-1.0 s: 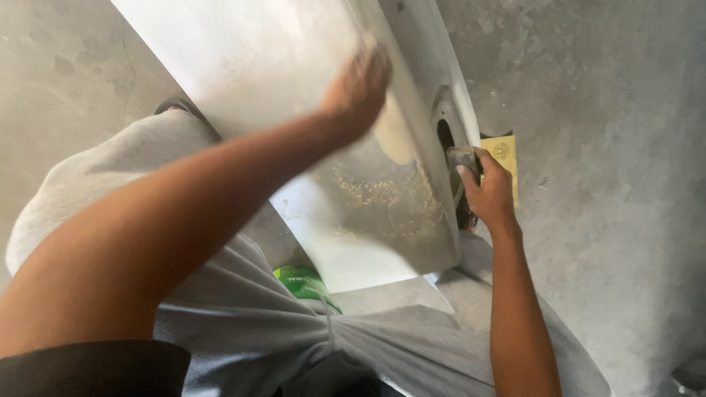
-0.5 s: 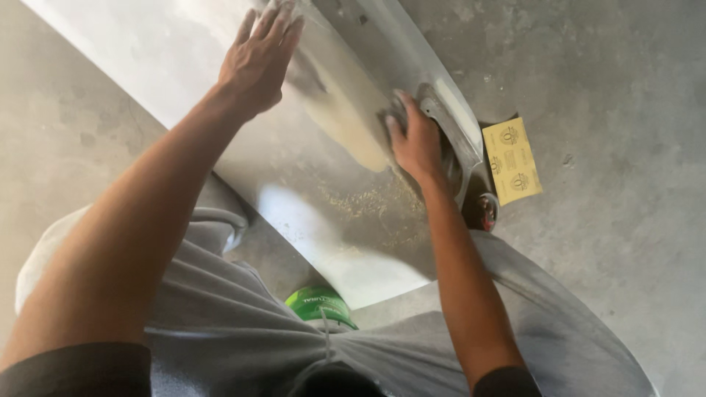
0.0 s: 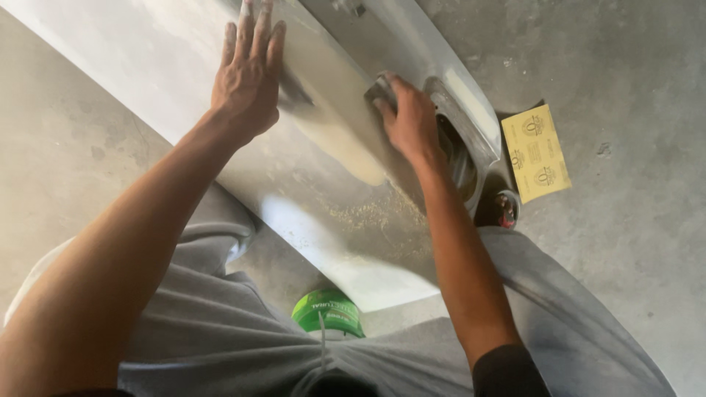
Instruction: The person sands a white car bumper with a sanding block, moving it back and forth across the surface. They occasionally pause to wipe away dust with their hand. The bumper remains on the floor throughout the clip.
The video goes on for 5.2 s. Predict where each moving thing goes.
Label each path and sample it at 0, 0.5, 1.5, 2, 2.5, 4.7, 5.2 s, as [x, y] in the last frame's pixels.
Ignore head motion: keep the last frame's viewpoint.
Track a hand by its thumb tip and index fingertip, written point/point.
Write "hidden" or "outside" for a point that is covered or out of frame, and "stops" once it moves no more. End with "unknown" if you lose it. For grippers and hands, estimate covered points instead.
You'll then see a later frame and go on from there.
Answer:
gray sanding block: [381, 95] [477, 106] [482, 109] [461, 116] [435, 130] [440, 122] [432, 111]
left hand: [253, 88]/[278, 18] [329, 139]/[353, 120] [309, 135]/[334, 132] [312, 141]/[330, 143] [321, 146]/[339, 145] [366, 86]/[371, 80] [373, 109]/[381, 104]
right hand: [368, 103]/[375, 74] [471, 113]/[483, 87] [480, 122]/[494, 92] [456, 122]/[470, 94] [428, 137]/[437, 110] [419, 163]/[422, 104] [409, 158]/[400, 108]

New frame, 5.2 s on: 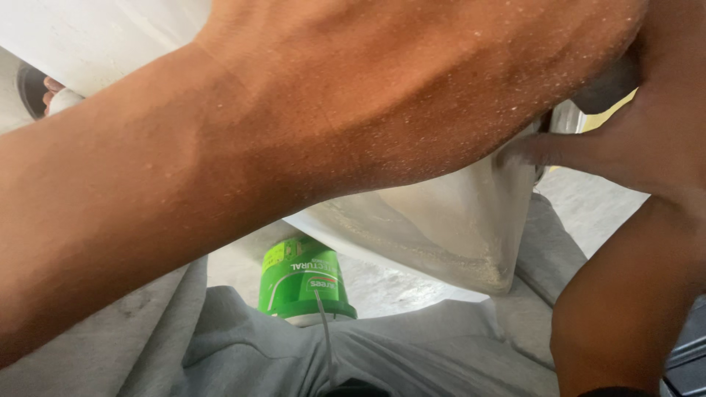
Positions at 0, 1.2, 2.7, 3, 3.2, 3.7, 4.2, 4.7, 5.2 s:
gray sanding block: [607, 88] [592, 83] [595, 89] [553, 191] [547, 206] [524, 178] [498, 153] [533, 184] [519, 167]
left hand: [519, 77]/[533, 60] [447, 106]/[467, 91] unknown
right hand: [506, 153]/[534, 44] [499, 168]/[530, 28] [535, 126]/[591, 51] [544, 199]/[567, 154] [531, 212]/[547, 176] [504, 173]/[536, 138] [487, 180]/[520, 166] [507, 175]/[529, 157] [513, 164]/[524, 139]

